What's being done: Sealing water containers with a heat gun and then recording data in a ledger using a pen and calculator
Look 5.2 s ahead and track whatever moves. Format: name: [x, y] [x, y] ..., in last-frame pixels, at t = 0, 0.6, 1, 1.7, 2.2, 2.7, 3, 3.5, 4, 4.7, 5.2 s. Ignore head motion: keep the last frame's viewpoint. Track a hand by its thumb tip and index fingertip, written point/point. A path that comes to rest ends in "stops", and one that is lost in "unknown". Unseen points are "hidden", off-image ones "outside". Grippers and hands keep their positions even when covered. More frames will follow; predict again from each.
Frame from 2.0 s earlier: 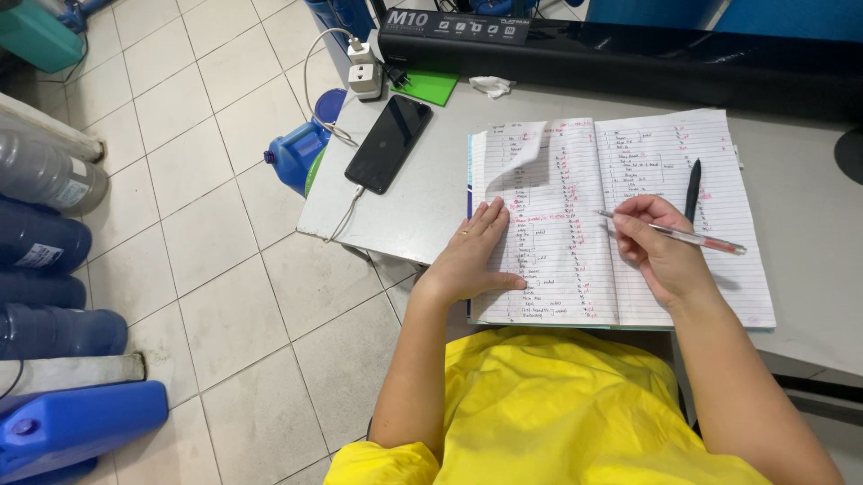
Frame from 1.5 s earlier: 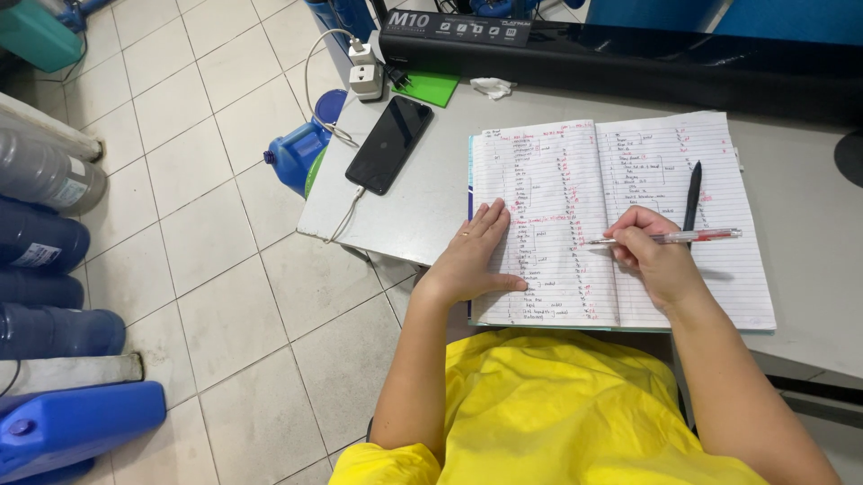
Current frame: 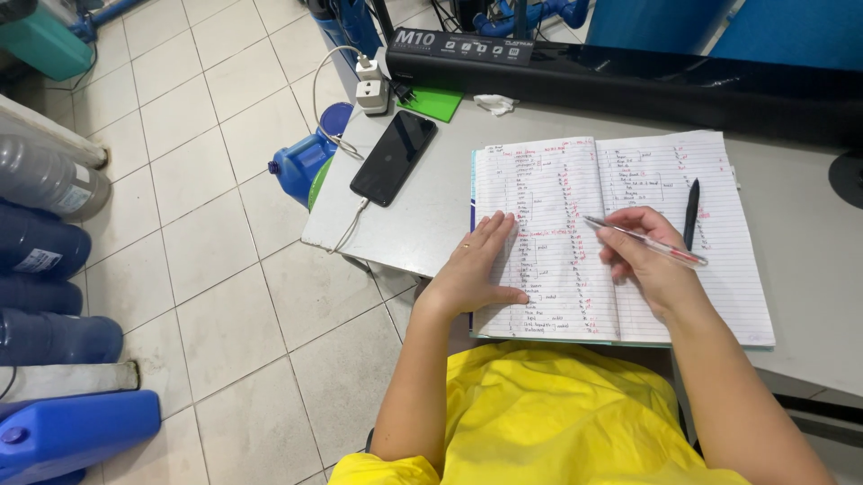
clear pen with red grip: [647, 241] [672, 241] [679, 232] [741, 281] [801, 284] [830, 297] [854, 290] [840, 280] [817, 272] [805, 288] [805, 288]
black pen: [690, 218] [690, 218] [699, 196] [753, 230] [762, 255] [783, 265] [805, 257] [788, 249] [778, 243] [839, 256] [839, 256]
left hand: [530, 306]/[510, 219] [525, 303]/[508, 220] [526, 303]/[505, 220] [528, 303]/[509, 227] [664, 338]/[655, 301] [684, 334]/[673, 326] [674, 325]/[675, 321] [640, 351]/[645, 327] [642, 349]/[641, 317] [629, 354]/[688, 305] [621, 350]/[704, 307]
right hand: [603, 231]/[610, 218] [641, 225]/[636, 208] [648, 233]/[666, 196] [726, 285]/[729, 238] [764, 272]/[789, 246] [782, 278]/[838, 261] [801, 274]/outside [784, 264]/[843, 240] [777, 263]/[818, 234] outside unknown

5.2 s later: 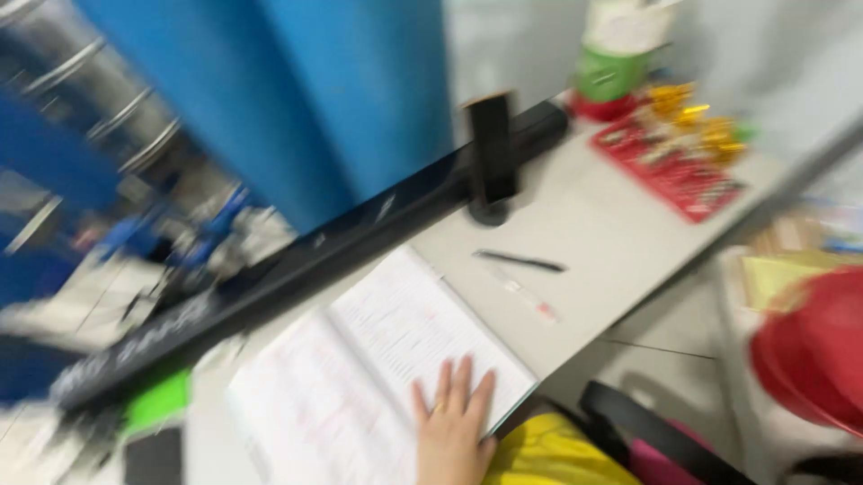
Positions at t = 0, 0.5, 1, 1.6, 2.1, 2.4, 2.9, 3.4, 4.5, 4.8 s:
light blue calculator: hidden hidden [508, 237] [391, 365] [409, 354] [407, 358] [401, 351] stops
open handwritten ledger: [378, 377] [378, 377] [376, 399] [360, 405] [405, 395] stops
left hand: [485, 446]/[491, 373] [492, 450]/[488, 379] [488, 446]/[444, 387] [291, 455]/[247, 445] [374, 475]/[316, 462] [364, 446]/[318, 417] [322, 384]/[264, 361] [325, 385]/[276, 361] [320, 389]/[260, 357] [306, 402]/[231, 369]

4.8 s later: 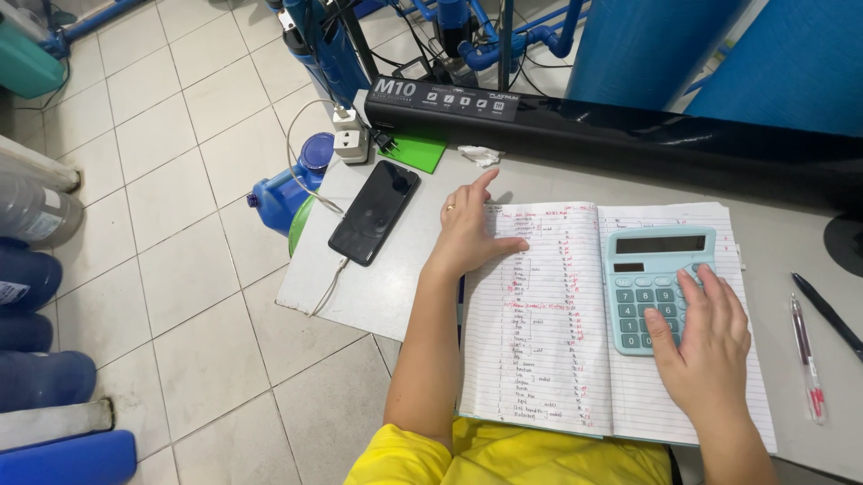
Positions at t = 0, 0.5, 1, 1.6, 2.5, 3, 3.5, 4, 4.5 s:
left hand: [526, 249]/[498, 173] [527, 248]/[507, 207] [526, 248]/[511, 209] [529, 248]/[546, 214] [531, 249]/[547, 226] unknown
right hand: [655, 317]/[682, 276] [655, 317]/[680, 277] [655, 316]/[678, 276] [656, 317]/[680, 276] [613, 333]/[675, 264] [625, 339]/[664, 287] [640, 339]/[626, 305] [695, 356]/[703, 326] [694, 350]/[693, 318]

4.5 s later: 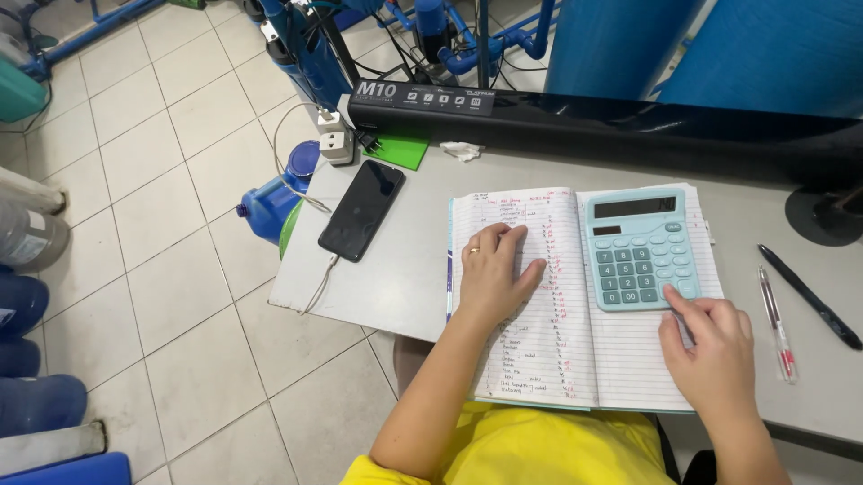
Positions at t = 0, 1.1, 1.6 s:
left hand: [539, 265]/[522, 230] [540, 261]/[537, 237] [539, 262]/[536, 241]
right hand: [670, 321]/[666, 291] [654, 313]/[690, 280] [653, 312]/[689, 279]

